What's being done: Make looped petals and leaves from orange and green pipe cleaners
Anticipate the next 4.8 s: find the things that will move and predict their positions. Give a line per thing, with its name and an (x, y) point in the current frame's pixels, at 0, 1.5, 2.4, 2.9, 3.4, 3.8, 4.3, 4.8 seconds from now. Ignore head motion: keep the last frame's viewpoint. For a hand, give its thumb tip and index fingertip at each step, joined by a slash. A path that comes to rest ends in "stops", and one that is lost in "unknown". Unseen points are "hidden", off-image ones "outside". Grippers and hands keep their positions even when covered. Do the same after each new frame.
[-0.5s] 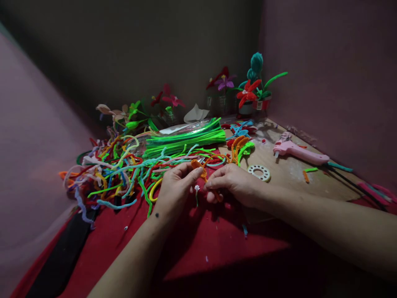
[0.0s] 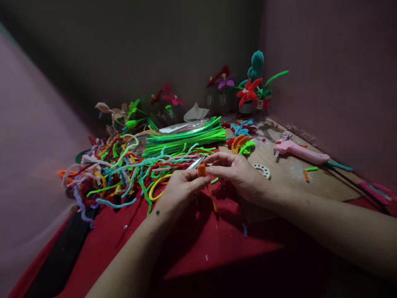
small looped orange pipe cleaner petal: (203, 175) (207, 175) (208, 170) (209, 172) (211, 170) (209, 172) (203, 168) (212, 167)
left hand: (213, 179)/(209, 186) (214, 181)/(213, 190) (211, 175)/(211, 184) (215, 180)/(215, 189) (215, 178)/(216, 188) (213, 179)/(214, 192) (208, 171)/(212, 178) (213, 173)/(217, 190)
right hand: (208, 171)/(204, 165) (214, 172)/(209, 176) (210, 174)/(203, 170) (210, 172)/(205, 176) (212, 170)/(207, 175) (212, 171)/(210, 178) (208, 170)/(200, 169) (214, 159)/(214, 168)

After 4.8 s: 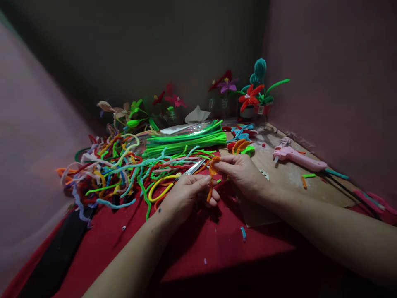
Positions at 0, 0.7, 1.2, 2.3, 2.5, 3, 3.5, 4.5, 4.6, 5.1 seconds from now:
small looped orange pipe cleaner petal: (213, 171) (214, 169) (215, 168) (212, 171) (214, 169) (218, 167) (216, 166) (223, 148) (230, 143) (237, 146)
left hand: (214, 177)/(217, 194) (211, 175)/(217, 187) (214, 179)/(217, 190) (209, 179)/(210, 188) (211, 182)/(211, 193) (211, 180)/(209, 184) (211, 177)/(212, 185) (221, 154)/(219, 161) (229, 148)/(228, 156) (235, 151)/(234, 157)
right hand: (216, 163)/(215, 171) (209, 171)/(210, 177) (208, 172)/(211, 177) (208, 176)/(207, 176) (207, 176)/(206, 177) (208, 172)/(220, 177) (210, 173)/(209, 176) (196, 224)/(207, 224) (197, 238)/(208, 233) (197, 234)/(206, 230)

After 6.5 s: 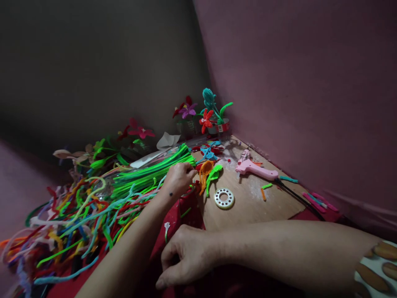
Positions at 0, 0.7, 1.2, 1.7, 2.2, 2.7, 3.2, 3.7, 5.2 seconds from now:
long orange pipe cleaner: hidden (179, 184) (162, 170) (56, 155) (133, 229) (150, 234) (151, 228) (153, 219) (137, 232)
left hand: (197, 170)/(196, 177) (178, 192)/(182, 191) (162, 176)/(161, 179) (61, 149)/(59, 157) (100, 229)/(119, 232) (129, 209)/(133, 203) (137, 206)/(140, 202) (122, 207)/(123, 203) unknown
right hand: (157, 291)/(173, 281) outside (154, 271)/(168, 270) (164, 241)/(153, 236) (157, 203)/(146, 212) (154, 224)/(149, 234) (169, 189)/(160, 202) (180, 169)/(171, 183) (184, 166)/(172, 174)

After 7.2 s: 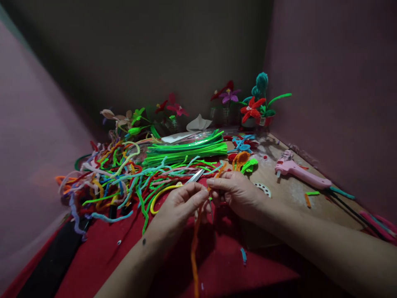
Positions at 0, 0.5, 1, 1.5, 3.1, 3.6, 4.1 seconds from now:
long orange pipe cleaner: (196, 232) (202, 235) (223, 238) (209, 239) (207, 239) (206, 239) (215, 245)
scissors with yellow and red handles: (187, 184) (187, 184) (187, 184) (187, 184) (186, 187) (178, 198) (185, 213)
left hand: (208, 192)/(210, 198) (210, 192)/(208, 203) (210, 199)/(212, 204) (209, 202)/(212, 203) (174, 201)/(176, 198) (163, 215)/(166, 204) (175, 226)/(188, 212)
right hand: (208, 182)/(212, 191) (207, 183)/(213, 195) (208, 190)/(215, 203) (207, 189)/(216, 203) (208, 184)/(217, 187) (212, 179)/(217, 185) (211, 183)/(217, 190)

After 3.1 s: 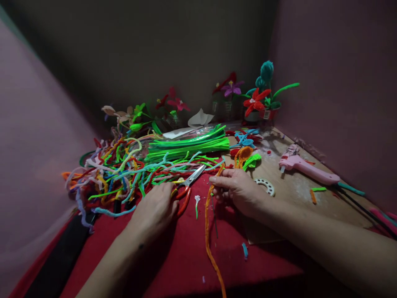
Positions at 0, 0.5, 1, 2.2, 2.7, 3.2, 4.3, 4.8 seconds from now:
long orange pipe cleaner: (207, 234) (206, 234) (215, 240) (262, 260) (266, 256) (265, 260) (253, 258) (208, 232)
scissors with yellow and red handles: (187, 183) (179, 193) (186, 208) (190, 220) (188, 223) (188, 225) hidden (184, 175)
left hand: (176, 197)/(177, 194) (165, 210)/(168, 199) (176, 221)/(188, 208) (171, 232)/(189, 209) (161, 242)/(183, 216) (160, 254)/(182, 217) unknown
right hand: (209, 179)/(218, 183) (212, 174)/(218, 181) (212, 179)/(218, 186) (210, 191)/(219, 193) (210, 193)/(222, 196) (210, 195)/(223, 198) (212, 186)/(220, 195) (212, 173)/(217, 176)

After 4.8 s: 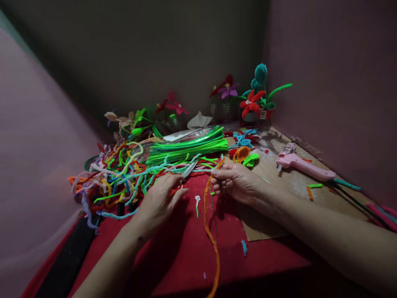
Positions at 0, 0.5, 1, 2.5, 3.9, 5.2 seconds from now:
long orange pipe cleaner: (208, 229) (190, 220) (188, 218) (206, 228) (216, 226) (181, 224)
left hand: (186, 187)/(188, 182) (212, 181)/(213, 191) (208, 184)/(212, 192) (210, 188)/(208, 193) (210, 192)/(211, 196) (199, 180)/(198, 185)
right hand: (210, 173)/(215, 175) (210, 175)/(214, 182) (210, 174)/(212, 178) (206, 183)/(214, 189) stops

